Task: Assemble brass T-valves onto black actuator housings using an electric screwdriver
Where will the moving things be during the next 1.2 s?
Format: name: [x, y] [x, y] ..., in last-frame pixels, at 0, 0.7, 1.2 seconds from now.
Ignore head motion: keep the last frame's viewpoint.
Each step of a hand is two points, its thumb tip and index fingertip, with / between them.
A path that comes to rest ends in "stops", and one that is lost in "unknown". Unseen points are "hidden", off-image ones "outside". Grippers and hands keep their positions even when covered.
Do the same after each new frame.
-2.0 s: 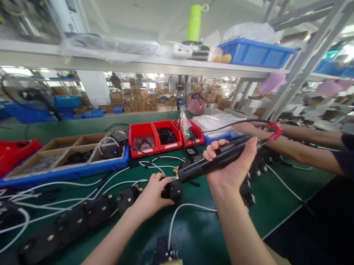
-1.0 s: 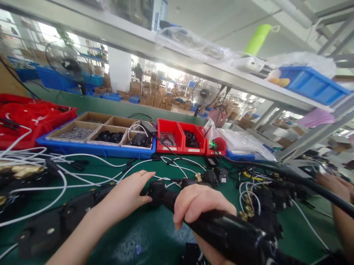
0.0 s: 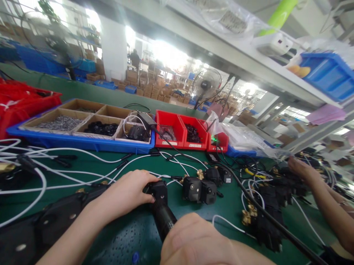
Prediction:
right hand: [302, 177]/[297, 173] [307, 170]/[293, 175] outside/[231, 261]

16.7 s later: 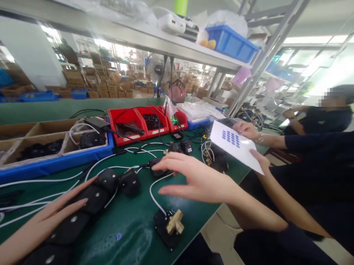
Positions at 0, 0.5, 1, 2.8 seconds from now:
black actuator with brass T-valve on top: [169, 226] [169, 226] [179, 217] [124, 192]
row of black actuator housings: hidden [99, 215] [127, 200] [183, 173]
right hand: [157, 196]/[150, 174] outside/[167, 201] [173, 231]/[169, 209] [114, 215]/[124, 189]

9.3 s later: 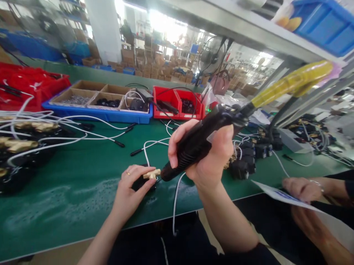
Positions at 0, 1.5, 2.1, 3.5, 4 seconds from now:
black electric screwdriver with yellow-taped cord: [199, 141] [190, 148] [181, 148] hidden [184, 177]
black actuator with brass T-valve on top: [147, 180] [147, 182] [150, 187] [148, 186] hidden
right hand: [229, 120]/[178, 141] [212, 124]/[161, 157] [199, 141]/[156, 151] unknown

